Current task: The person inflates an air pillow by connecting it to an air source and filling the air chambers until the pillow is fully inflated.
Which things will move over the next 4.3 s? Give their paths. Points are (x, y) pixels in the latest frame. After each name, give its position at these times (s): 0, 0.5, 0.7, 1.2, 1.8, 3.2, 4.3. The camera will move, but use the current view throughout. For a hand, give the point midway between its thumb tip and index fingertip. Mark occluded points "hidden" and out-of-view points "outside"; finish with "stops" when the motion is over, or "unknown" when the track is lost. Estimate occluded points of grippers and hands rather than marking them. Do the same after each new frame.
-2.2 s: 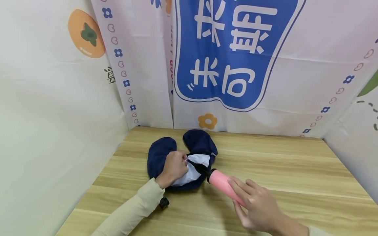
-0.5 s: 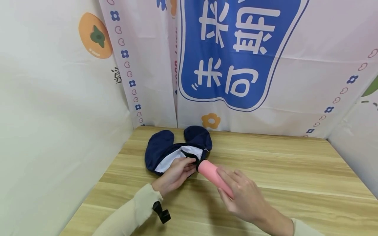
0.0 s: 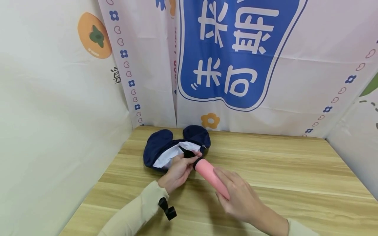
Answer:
pink hand air pump: (207, 171) (215, 178) (225, 182) (221, 179) (233, 180) (212, 172) (214, 171)
left hand: (192, 154) (193, 155) (192, 153) (199, 161) (191, 152) (198, 158) (195, 155)
right hand: (210, 180) (219, 187) (232, 194) (225, 188) (238, 192) (217, 182) (216, 180)

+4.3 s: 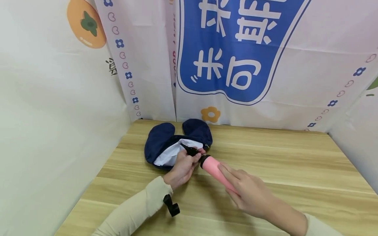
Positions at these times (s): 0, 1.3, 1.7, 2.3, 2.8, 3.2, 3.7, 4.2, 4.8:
pink hand air pump: (215, 168) (231, 176) (220, 173) (237, 178) (218, 173) (229, 178) (228, 177) (224, 172) (226, 177)
left hand: (195, 151) (192, 147) (197, 154) (195, 148) (200, 157) (197, 153) (202, 156) (199, 152) (198, 155)
right hand: (217, 178) (237, 188) (225, 182) (244, 191) (223, 182) (234, 189) (234, 189) (228, 184) (233, 187)

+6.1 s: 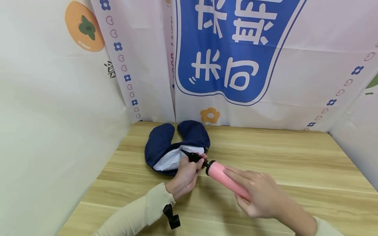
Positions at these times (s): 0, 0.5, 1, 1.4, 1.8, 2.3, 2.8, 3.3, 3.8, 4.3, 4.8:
navy inflatable neck pillow: (175, 149) (174, 144) (174, 147) (174, 146) (171, 143) (173, 147) (171, 144) (173, 149) (171, 144) (173, 148) (170, 143)
pink hand air pump: (220, 174) (227, 174) (223, 175) (216, 170) (238, 178) (211, 170) (241, 179) (212, 173) (240, 179) (213, 171) (236, 176)
left hand: (197, 157) (194, 149) (194, 155) (196, 153) (191, 148) (196, 155) (192, 149) (195, 159) (192, 151) (197, 157) (191, 150)
right hand: (226, 183) (234, 187) (230, 186) (220, 182) (247, 194) (218, 184) (250, 196) (217, 185) (248, 193) (218, 182) (241, 189)

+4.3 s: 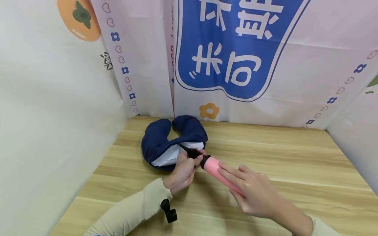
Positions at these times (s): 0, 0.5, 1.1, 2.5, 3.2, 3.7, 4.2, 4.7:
pink hand air pump: (214, 168) (238, 174) (220, 172) (220, 174) (236, 177) (211, 170) (239, 179) (214, 168)
left hand: (197, 153) (191, 147) (191, 149) (194, 153) (189, 147) (193, 154) stops
right hand: (219, 179) (243, 187) (226, 185) (225, 184) (242, 191) (214, 181) (244, 195) (215, 180)

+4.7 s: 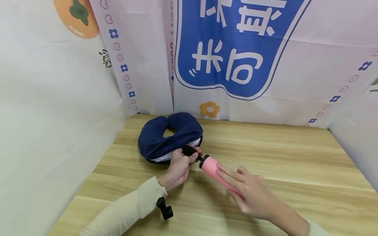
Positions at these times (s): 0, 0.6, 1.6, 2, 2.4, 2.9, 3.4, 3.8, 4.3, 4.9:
pink hand air pump: (214, 168) (220, 175) (221, 174) (217, 170) (237, 176) (213, 172) (239, 179) (216, 172) (243, 180) (223, 173)
left hand: (192, 151) (192, 153) (192, 153) (193, 151) (187, 146) (194, 155) (192, 149) (198, 155) (193, 148) (199, 152)
right hand: (215, 180) (225, 188) (229, 187) (221, 181) (247, 193) (218, 184) (244, 194) (221, 184) (251, 196) (225, 185)

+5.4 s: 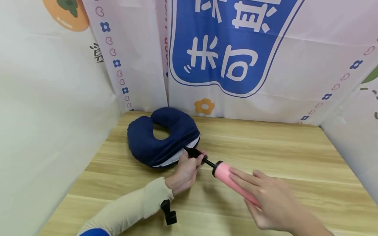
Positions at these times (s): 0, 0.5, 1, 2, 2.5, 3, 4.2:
navy inflatable neck pillow: (165, 144) (163, 143) (162, 145) (159, 146) (157, 144) (158, 144) (160, 140)
pink hand air pump: (226, 174) (225, 173) (223, 170) (212, 167) (214, 168) (214, 169) (220, 167)
left hand: (197, 152) (195, 150) (196, 151) (196, 151) (179, 153) (173, 150) (175, 146)
right hand: (233, 187) (231, 186) (229, 180) (216, 177) (217, 178) (218, 179) (198, 158)

